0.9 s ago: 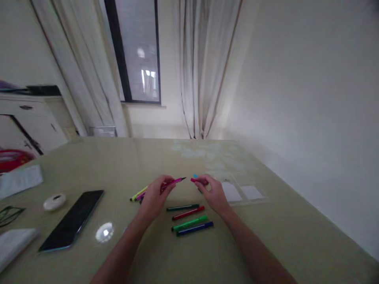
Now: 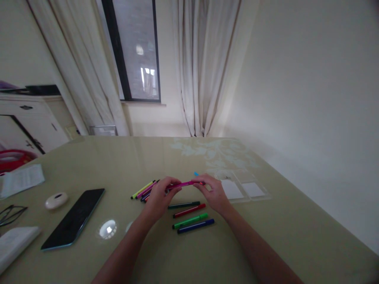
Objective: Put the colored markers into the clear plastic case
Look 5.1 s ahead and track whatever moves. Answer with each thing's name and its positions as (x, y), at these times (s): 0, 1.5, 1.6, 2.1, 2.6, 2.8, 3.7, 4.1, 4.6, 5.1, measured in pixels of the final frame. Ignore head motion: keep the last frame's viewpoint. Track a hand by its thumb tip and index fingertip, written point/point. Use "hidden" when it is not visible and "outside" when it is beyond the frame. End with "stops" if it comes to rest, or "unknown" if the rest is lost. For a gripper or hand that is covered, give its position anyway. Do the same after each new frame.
magenta marker: (185, 185) (200, 205) (201, 207) (188, 212) stops
light blue marker: hidden (159, 196) (159, 196) (164, 194) (170, 191) (179, 186) (187, 191) (187, 191) (183, 208) (185, 208)
black marker: hidden (157, 195) (157, 195) hidden hidden hidden hidden hidden hidden (164, 190)
bright green marker: (190, 221) (198, 218) (199, 220) (190, 225) stops
red marker: (189, 211) (199, 214) (199, 215) (191, 221) stops
dark green marker: (184, 205) (198, 209) (199, 211) (188, 217) stops
light blue marker cap: (196, 174) (196, 174) (196, 174) (196, 173) (197, 186) (198, 185) (197, 190) (195, 191) hidden hidden
left hand: (181, 187)/(181, 185) (204, 237)/(206, 206) (203, 233)/(205, 209) (179, 190)/(178, 190) (168, 190)/(167, 193) (178, 188)/(178, 189) (185, 193)/(187, 191) (186, 192)/(187, 191) (159, 189)/(159, 190) (159, 193)/(158, 194)
right hand: (194, 183)/(191, 182) (203, 173)/(199, 177) (203, 173)/(199, 177) (196, 174)/(197, 174) (196, 188)/(196, 186) (197, 188)/(197, 185) (194, 191)/(194, 188) (193, 193)/(193, 190) (196, 204)/(193, 204) (202, 189)/(202, 188)

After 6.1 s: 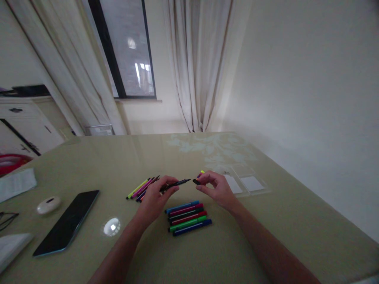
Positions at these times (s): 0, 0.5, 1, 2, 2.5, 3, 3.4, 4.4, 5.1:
black marker: (175, 184) (176, 187) (184, 188) (183, 202) stops
orange marker: (150, 192) (150, 192) (150, 192) (159, 187) (171, 181) (176, 184) (183, 186) (180, 197) (182, 199)
dark purple marker: (148, 191) (148, 191) (148, 191) (148, 191) (148, 191) (148, 191) (148, 191) hidden (171, 181)
left hand: (178, 186)/(178, 183) (180, 189)/(180, 186) (181, 190)/(182, 189) (156, 187)/(153, 192) (172, 182)/(172, 181) (177, 185)/(177, 184) (180, 188)/(181, 187) (150, 187)/(149, 188) (171, 183)/(170, 184)
right hand: (196, 187)/(198, 182) (196, 187)/(196, 183) (194, 189)/(195, 186) (199, 184)/(198, 187) (200, 184)/(203, 186) (196, 182)/(198, 180) (194, 185)/(195, 184) (194, 191)/(194, 192) (202, 182)/(202, 182)

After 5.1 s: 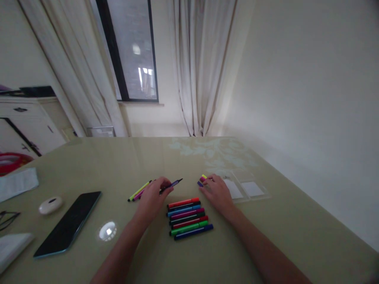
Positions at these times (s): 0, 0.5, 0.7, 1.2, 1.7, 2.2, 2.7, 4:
dark purple marker: (172, 185) (176, 186) (176, 187) (185, 190) (184, 191) (181, 196) stops
brown marker: (149, 189) (149, 189) (149, 189) (149, 189) (149, 189) (154, 184) (152, 183) (181, 187)
left hand: (172, 187)/(171, 187) (176, 187)/(176, 186) (177, 188)/(177, 186) (182, 192)/(182, 192) (185, 194)/(184, 194) (149, 181)/(151, 183) (151, 188)/(150, 189) (176, 190)/(179, 189)
right hand: (202, 186)/(202, 186) (199, 186)/(199, 184) (198, 188)/(197, 185) (196, 190)/(197, 189) (196, 191)/(198, 189) (198, 194)/(196, 195) (204, 186)/(201, 181) (197, 186)/(197, 184)

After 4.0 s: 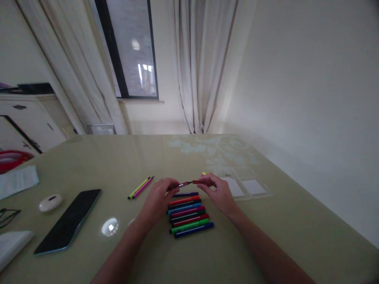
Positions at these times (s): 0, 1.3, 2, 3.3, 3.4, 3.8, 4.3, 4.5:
brown marker: (182, 185) (182, 196) (182, 196) (182, 196) (182, 196) (182, 196) (182, 196) hidden
pink marker: (143, 188) (148, 182) (180, 185) (186, 190) (181, 196) (185, 197) stops
yellow marker: (139, 188) (139, 188) (139, 188) (139, 188) (139, 188) (152, 181) (175, 184) (179, 186)
pink marker cap: hidden (204, 178) (199, 180) (194, 189) hidden hidden hidden hidden
yellow marker cap: (204, 174) (204, 174) (204, 174) (204, 174) (204, 174) (205, 173) (201, 181) (197, 182)
left hand: (177, 188)/(179, 187) (145, 184)/(143, 185) (177, 186)/(177, 186) (180, 189)/(181, 190) (169, 183)/(170, 183) (148, 183)/(147, 186) (177, 185)/(177, 183) (179, 188)/(180, 186)
right hand: (198, 184)/(198, 182) (202, 183)/(199, 183) (200, 180)/(201, 181) (194, 189)/(194, 189) (194, 192)/(193, 192) (204, 183)/(203, 175) (202, 183)/(200, 180) (200, 183)/(197, 180)

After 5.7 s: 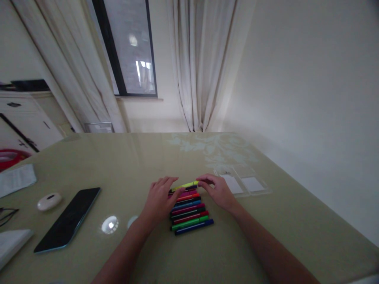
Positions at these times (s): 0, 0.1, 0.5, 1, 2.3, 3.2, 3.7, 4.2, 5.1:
magenta marker: (188, 210) (188, 210) (196, 209) hidden hidden hidden hidden hidden hidden
light blue marker: (187, 205) (187, 205) (194, 204) hidden hidden hidden hidden (162, 193) (162, 193)
orange marker: (188, 197) (188, 197) (196, 200) hidden hidden hidden hidden (170, 188) (170, 188)
pink marker: (188, 193) (188, 193) (197, 196) (175, 199) (161, 187) stops
yellow marker: (185, 185) (189, 183) (190, 185) (170, 174) stops
dark blue marker: (194, 227) (194, 227) (205, 224) (202, 221) (180, 205) (195, 202) (194, 205) (203, 186) (195, 199)
bright green marker: (189, 223) (189, 223) (206, 219) (201, 216) (153, 209) stops
red marker: (191, 218) (191, 218) (201, 214) (200, 211) hidden hidden hidden (157, 203) (157, 203)
dark green marker: (188, 214) (188, 214) (196, 212) hidden hidden hidden hidden (157, 199) (157, 199)
clear plastic case: (242, 183) (242, 183) (242, 183) (240, 183) (211, 189) (213, 190) (213, 190) (213, 190) (219, 196)
left hand: (183, 188)/(180, 180) (189, 199)/(183, 179) (201, 220)/(190, 186) (210, 228)/(203, 192) (183, 202)/(184, 201) (187, 185)/(187, 180) (192, 188)/(191, 181) (196, 214)/(194, 190) (198, 217)/(200, 193)
right hand: (198, 181)/(196, 181) (199, 180)/(197, 180) (199, 183)/(193, 183) (232, 171)/(230, 170) (209, 182)/(203, 178) (191, 193)/(188, 180) (190, 197)/(187, 182) (202, 179)/(203, 166) (195, 190)/(194, 178)

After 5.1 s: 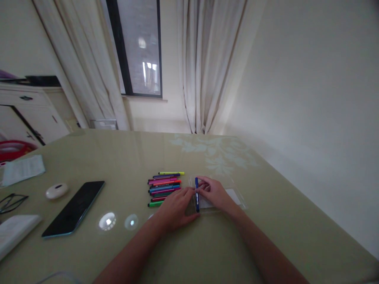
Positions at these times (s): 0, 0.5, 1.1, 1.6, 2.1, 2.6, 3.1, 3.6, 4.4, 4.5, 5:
bright green marker: (156, 204) (156, 204) (156, 204) (179, 202) (193, 199) (204, 191) (200, 195) stops
red marker: (158, 200) (158, 200) (158, 200) (158, 200) (158, 200) (158, 200) (158, 200) (169, 197) (189, 191) (188, 194) (193, 188)
left hand: (197, 216)/(200, 193) (195, 215)/(200, 200) (177, 193)/(175, 195) (178, 202)/(174, 204) (193, 188)/(187, 190) (200, 211)/(200, 197) (197, 215)/(201, 203) (184, 192)/(188, 189) (192, 193)/(186, 193) (193, 193)/(187, 195) (195, 194)/(193, 190)
right hand: (195, 190)/(195, 178) (195, 192)/(192, 185) (198, 186)/(195, 180) (197, 183)/(195, 182) (188, 197)/(187, 184) (200, 186)/(199, 173) (197, 191)/(195, 184) (198, 187)/(196, 185) (195, 184)/(193, 183) (194, 186)/(193, 183) (201, 180)/(200, 173)

